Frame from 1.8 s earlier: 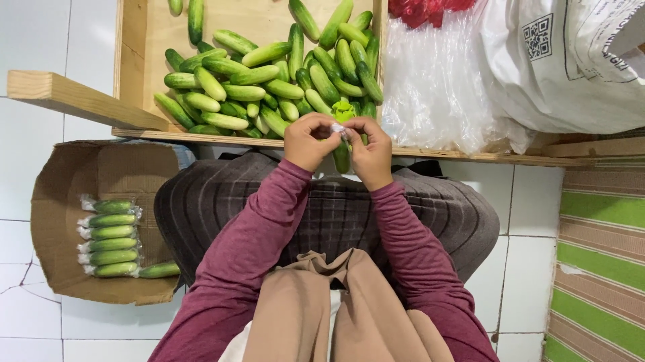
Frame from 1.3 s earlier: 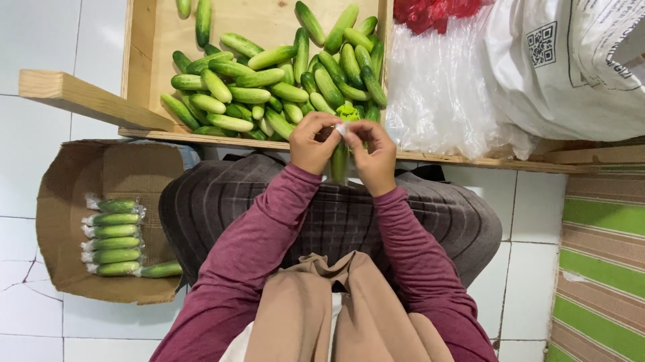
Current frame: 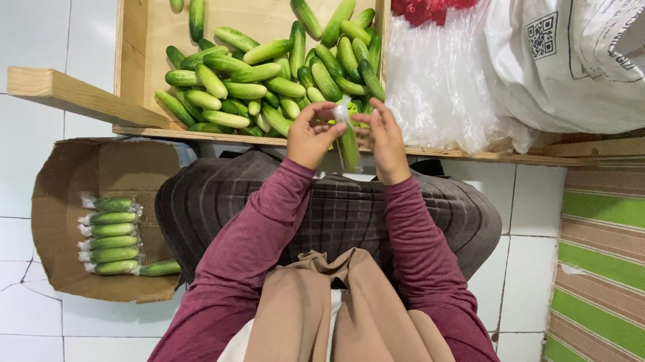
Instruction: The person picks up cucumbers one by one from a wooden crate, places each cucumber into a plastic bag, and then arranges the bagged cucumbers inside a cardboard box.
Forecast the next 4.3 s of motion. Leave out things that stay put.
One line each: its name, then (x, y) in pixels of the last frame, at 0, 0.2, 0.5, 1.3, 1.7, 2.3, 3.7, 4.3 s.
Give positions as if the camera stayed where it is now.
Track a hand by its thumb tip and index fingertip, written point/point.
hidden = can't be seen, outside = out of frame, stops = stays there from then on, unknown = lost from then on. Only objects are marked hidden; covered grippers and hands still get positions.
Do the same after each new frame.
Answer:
cucumber in knotted plastic bag: (347, 143) (339, 136) (321, 133) (91, 205) (100, 189) (115, 191) stops
lime green cloth: (350, 111) (350, 111) (350, 111) (350, 111) (350, 111) (350, 111) (349, 122) (368, 130)
left hand: (345, 124)/(334, 102) (335, 116)/(315, 100) (315, 115)/(295, 103) (152, 200)/(148, 197) (192, 214)/(169, 205) (212, 198)/(189, 196) (336, 128)/(330, 116) (357, 131)/(363, 121)
right hand: (375, 110)/(371, 101) (355, 125)/(343, 120) (318, 162)/(321, 126) (100, 212)/(100, 195) (107, 196)/(111, 181) (129, 196)/(124, 184) (372, 132)/(379, 115) (371, 136)/(373, 121)

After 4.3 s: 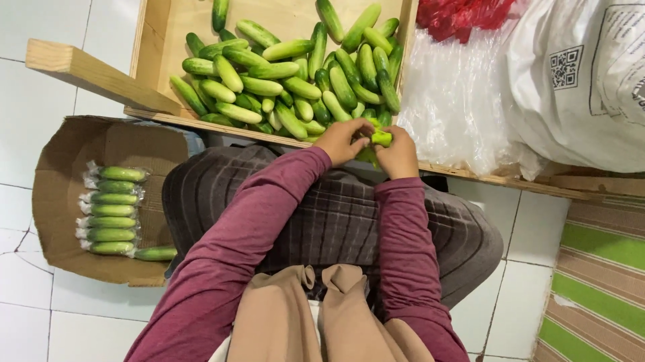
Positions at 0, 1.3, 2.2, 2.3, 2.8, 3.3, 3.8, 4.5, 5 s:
lime green cloth: (376, 139) (400, 121) (356, 151) (363, 149) (351, 150) (339, 154) (370, 144) (368, 150) (373, 145)
green cucumber: hidden hidden (347, 127) (347, 138) (341, 132) (332, 128) (347, 147) (349, 144) (351, 155)
left hand: (366, 139)/(373, 130) (355, 105)/(364, 96) (335, 126)/(344, 135) (343, 130)/(351, 143) (335, 114)/(350, 122) (317, 109)/(335, 112) (343, 122)/(355, 125) (352, 124)/(353, 131) (361, 135)/(363, 134)
right hand: (379, 145)/(382, 131) (396, 124)/(405, 116) (350, 145)/(348, 136) (359, 139)/(361, 132) (343, 145)/(345, 138) (332, 158)/(331, 149) (369, 140)/(388, 118) (361, 140)/(363, 131) (371, 134)/(373, 130)

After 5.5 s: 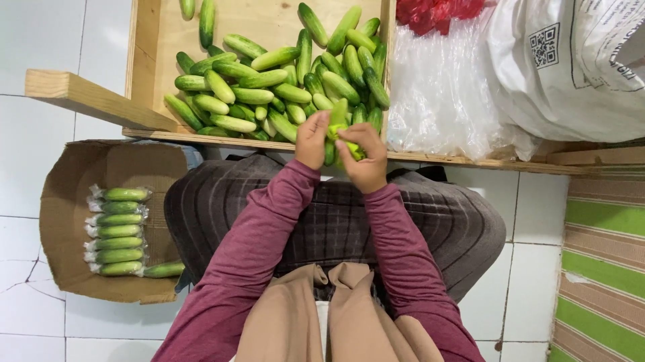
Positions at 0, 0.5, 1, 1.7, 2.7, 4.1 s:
lime green cloth: (347, 144) (346, 148) (367, 139) (344, 147) (366, 137) (342, 149)
green cucumber: (335, 129) (334, 126) (346, 146) (332, 125) (343, 141) (328, 125)
left hand: (325, 111)/(340, 110) (321, 110)/(328, 112) (349, 121)/(355, 125) (320, 108)/(329, 113) (340, 121)/(349, 129) (316, 108)/(324, 105)
right hand: (337, 138)/(337, 132) (336, 142)/(333, 137) (365, 126)/(364, 122) (334, 142)/(334, 138) (359, 126)/(357, 121) (333, 143)/(330, 138)

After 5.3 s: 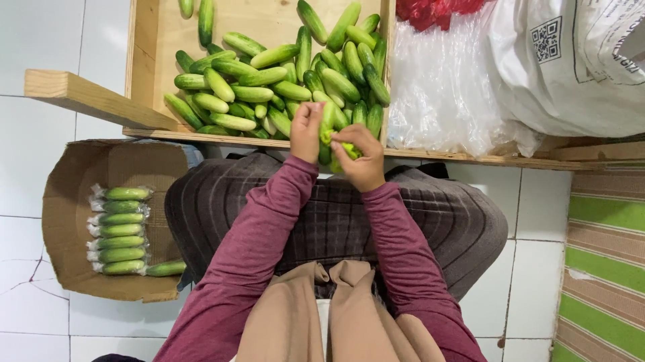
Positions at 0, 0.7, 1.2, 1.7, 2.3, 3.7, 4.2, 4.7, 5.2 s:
lime green cloth: (343, 147) (351, 140) (351, 119) (335, 121) (342, 130) stops
green cucumber: (326, 129) (335, 139) (338, 144) (380, 148) (435, 158) (454, 151) (431, 174) (390, 136) (401, 117)
clear plastic bag: hidden hidden hidden hidden hidden (436, 79) (404, 152) (351, 149) (352, 137)
left hand: (316, 104)/(322, 106) (331, 112)/(335, 115) (330, 117)/(334, 113) (375, 135)/(370, 128) (428, 110)/(421, 97) (423, 98)/(441, 75) (375, 163)/(392, 154) (342, 136)/(347, 133) (344, 133)/(336, 130)
right hand: (334, 140)/(331, 135) (348, 127)/(346, 120) (347, 124)/(360, 108) (377, 158)/(379, 151) (431, 160)/(429, 154) (436, 152)/(442, 151) (400, 171)/(415, 174) (367, 150)/(380, 143) (398, 143)/(421, 117)

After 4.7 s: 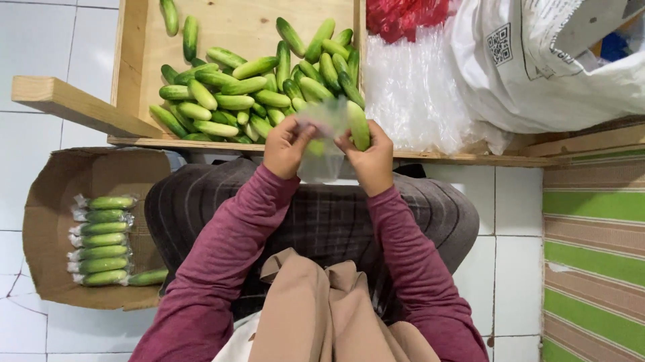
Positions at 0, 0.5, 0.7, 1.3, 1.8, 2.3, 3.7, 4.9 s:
green cucumber: (358, 126) (360, 100) (353, 123) (353, 127) (328, 130) (325, 143) (308, 128) (326, 138)
clear plastic bag: (322, 139) (323, 129) (318, 133) (329, 143) (331, 147) (340, 142) (330, 82) (360, 103)
left hand: (313, 127)/(317, 124) (316, 125)/(308, 122) (318, 125)/(311, 122) (335, 140)/(335, 123) (330, 140)/(331, 127) (348, 158)/(341, 127) (325, 126)/(317, 130) (342, 143)/(333, 141)
right hand: (337, 140)/(348, 132) (359, 124)/(378, 100) (364, 136)/(372, 119) (346, 127)/(358, 115) (331, 133)/(336, 126) (353, 127)/(357, 126) (342, 113)/(345, 120) (397, 96)/(395, 93)

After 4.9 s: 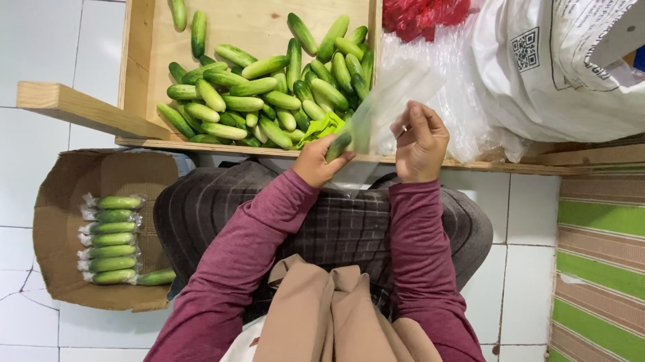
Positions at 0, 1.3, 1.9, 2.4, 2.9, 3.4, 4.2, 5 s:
green cucumber: (338, 147) (314, 125) (316, 127) (317, 129) (315, 135) (311, 164) (328, 149) hidden
clear plastic bag: (375, 113) (317, 73) (315, 76) (306, 76) (292, 90) (284, 107) (340, 123) (361, 140)
left hand: (354, 153)/(345, 150) (320, 125)/(320, 114) (328, 135)/(318, 128) (328, 129)/(324, 119) (315, 126)/(322, 115) (291, 116)/(310, 121) (323, 136)/(338, 151) (359, 156)/(344, 159)
right hand: (415, 108)/(413, 104) (335, 139)/(341, 118) (326, 149)/(326, 128) (329, 142)/(330, 122) (322, 149)/(318, 129) (315, 170)/(317, 172) (340, 137)/(341, 134) (370, 123)/(371, 122)

